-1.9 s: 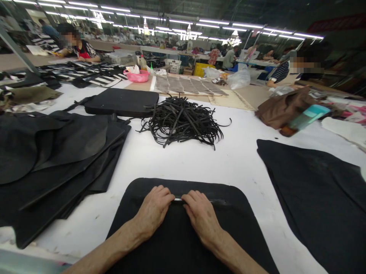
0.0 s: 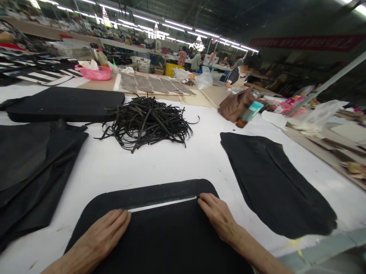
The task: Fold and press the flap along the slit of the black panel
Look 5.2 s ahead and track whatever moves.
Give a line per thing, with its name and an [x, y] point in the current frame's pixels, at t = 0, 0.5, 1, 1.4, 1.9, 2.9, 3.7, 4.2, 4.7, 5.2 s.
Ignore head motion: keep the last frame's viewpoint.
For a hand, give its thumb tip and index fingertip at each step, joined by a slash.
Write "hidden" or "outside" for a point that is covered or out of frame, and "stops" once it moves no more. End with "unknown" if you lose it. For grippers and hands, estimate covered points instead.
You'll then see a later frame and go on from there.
black fabric panel with slit: [163, 232] [161, 235] [153, 237] [149, 239] [151, 236] [155, 231] stops
left hand: [107, 232]/[132, 220] [109, 231]/[132, 218] [98, 231]/[112, 224] [99, 218]/[116, 216] [111, 213]/[122, 214] [117, 208]/[124, 207] [120, 203]/[124, 207] [117, 203]/[119, 208] [124, 216]/[134, 213] [128, 221]/[149, 203]
right hand: [206, 205]/[197, 203] [207, 208]/[195, 199] [209, 208]/[197, 199] [172, 208]/[171, 208] [136, 210]/[130, 213] [170, 197]/[166, 200] [180, 192]/[180, 198] [181, 190]/[181, 196] stops

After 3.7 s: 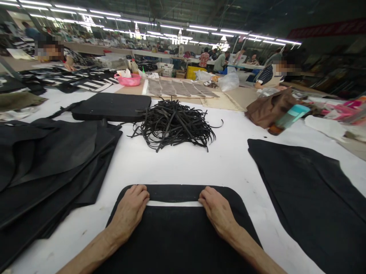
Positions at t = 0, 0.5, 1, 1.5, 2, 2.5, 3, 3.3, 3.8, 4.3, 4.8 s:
left hand: [148, 197]/[150, 200] [144, 196]/[146, 201] [150, 210]/[158, 208] [153, 214]/[172, 202] [153, 211]/[167, 199] [170, 211]/[189, 198] [156, 212]/[172, 199] [129, 210]/[146, 200] [183, 218]/[193, 200] [180, 220]/[192, 200] [181, 215]/[193, 200]
right hand: [203, 197]/[202, 203] [204, 196]/[203, 201] [204, 195]/[204, 202] [204, 194]/[203, 200] [204, 196]/[204, 202] [205, 196]/[203, 200] [205, 198]/[204, 202] [205, 198]/[204, 202] [206, 197]/[204, 200] [217, 200]/[217, 203] [219, 203]/[217, 200]

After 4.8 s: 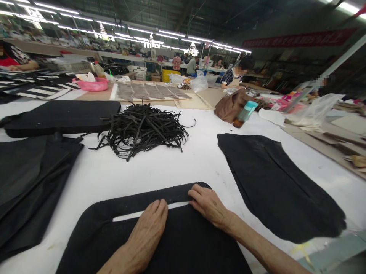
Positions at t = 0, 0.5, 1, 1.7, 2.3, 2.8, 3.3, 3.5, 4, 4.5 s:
left hand: [155, 225]/[168, 204] [155, 227]/[169, 205] [154, 222]/[169, 205] [156, 221]/[171, 206] [157, 222]/[171, 206] [159, 222]/[171, 205] [161, 223]/[176, 203] [167, 213]/[182, 200] [168, 213]/[185, 198] [159, 215]/[175, 200]
right hand: [192, 201]/[190, 199] [194, 198]/[193, 204] [192, 199]/[191, 200] [195, 200]/[194, 205] [193, 198]/[192, 197] [191, 197]/[192, 201] [193, 196]/[192, 198] [193, 197]/[192, 197] [197, 190]/[197, 189] [194, 198]/[197, 196]

